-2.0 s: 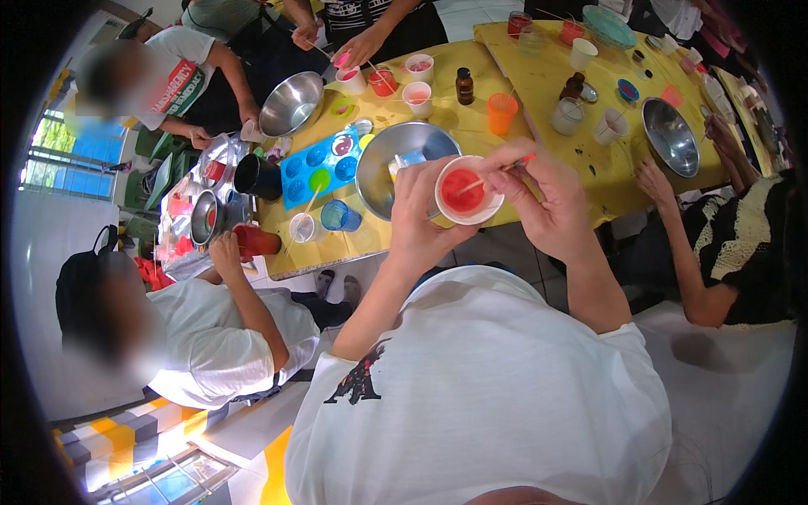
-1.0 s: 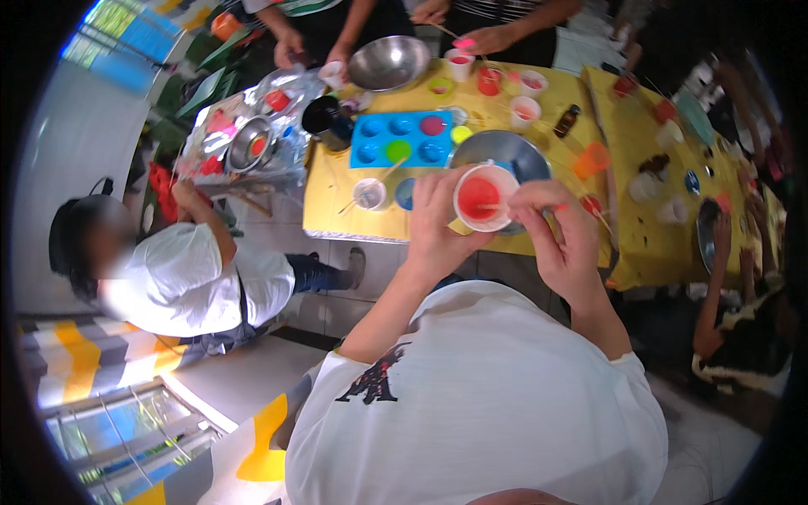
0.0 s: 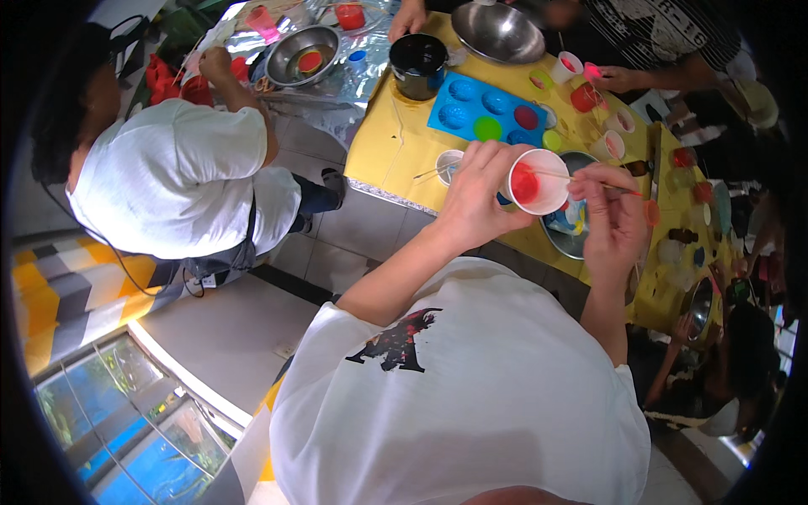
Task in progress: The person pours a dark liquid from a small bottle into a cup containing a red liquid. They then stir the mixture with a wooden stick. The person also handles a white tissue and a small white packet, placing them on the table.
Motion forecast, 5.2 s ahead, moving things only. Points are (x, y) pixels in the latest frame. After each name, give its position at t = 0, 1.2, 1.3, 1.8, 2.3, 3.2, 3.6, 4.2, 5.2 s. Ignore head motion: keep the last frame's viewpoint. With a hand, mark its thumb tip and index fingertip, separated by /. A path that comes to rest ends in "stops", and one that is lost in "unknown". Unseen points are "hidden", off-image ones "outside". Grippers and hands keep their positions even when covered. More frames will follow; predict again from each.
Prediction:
white paper cup with red liquid: (539, 182) (546, 203) (550, 198) (609, 224) (631, 247) (580, 208) (545, 193) stops
thin wooden stirring stick: (574, 179) (604, 217) (615, 223) (657, 252) (687, 275) hidden hidden (579, 217) (594, 206)
left hand: (525, 212)/(530, 153) (534, 227)/(556, 180) (544, 226)/(563, 180) (599, 250)/(622, 208) (620, 263)/(643, 229) (571, 233)/(585, 187) (542, 221)/(551, 171) (537, 224)/(546, 171) (535, 221)/(553, 172)
right hand: (586, 188)/(585, 179) (595, 213)/(596, 204) (590, 224)/(593, 217) (651, 272)/(655, 267) (682, 275)/(686, 273) (622, 262)/(632, 255) (593, 249)/(601, 241) (581, 217)/(582, 212) (594, 210)/(599, 204)

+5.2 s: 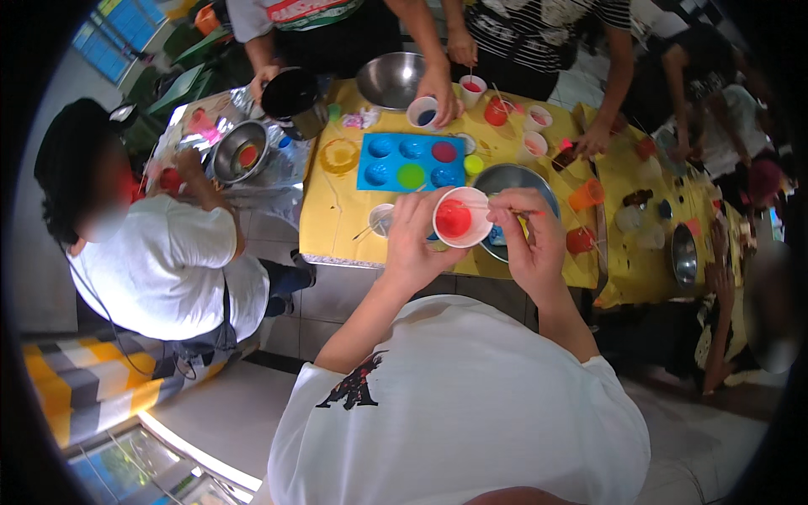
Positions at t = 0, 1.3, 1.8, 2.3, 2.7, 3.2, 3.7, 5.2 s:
white paper cup with red liquid: (462, 217) (537, 220) (598, 243) (626, 245) (639, 237) (655, 227) (662, 221) (639, 214)
thin wooden stirring stick: (495, 210) hidden (667, 281) (681, 279) (686, 268) (702, 252) (704, 255) (665, 197)
left hand: (461, 243)/(456, 193) (534, 244)/(543, 201) (593, 266)/(604, 228) (619, 267)/(632, 228) (633, 258)/(644, 222) (650, 246)/(659, 210) (666, 242)/(660, 205) (643, 235)/(637, 198)
right hand: (498, 212)/(498, 205) (591, 242)/(596, 237) (662, 284)/(667, 277) (683, 286)/(688, 275) (689, 274)/(692, 265) (706, 259)/(706, 251) (717, 275)/(717, 265) (679, 194)/(675, 191)

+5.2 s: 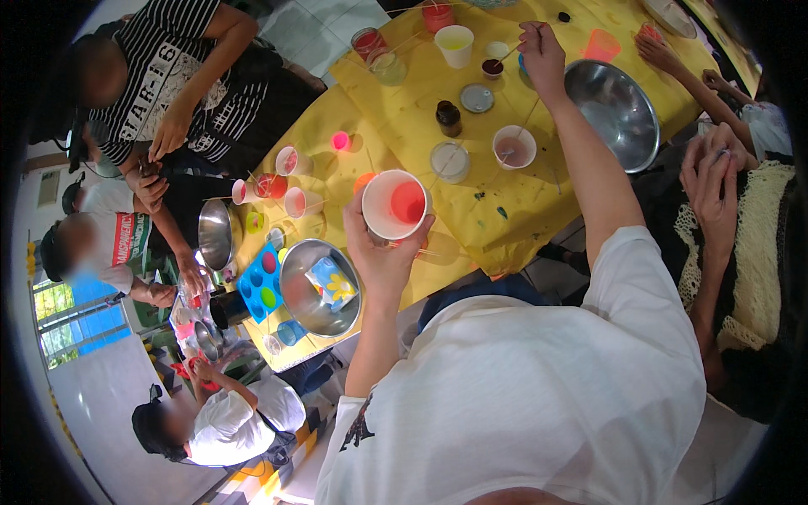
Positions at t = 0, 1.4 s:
right hand: (526, 28)/(520, 28) (501, 73)/(499, 61)

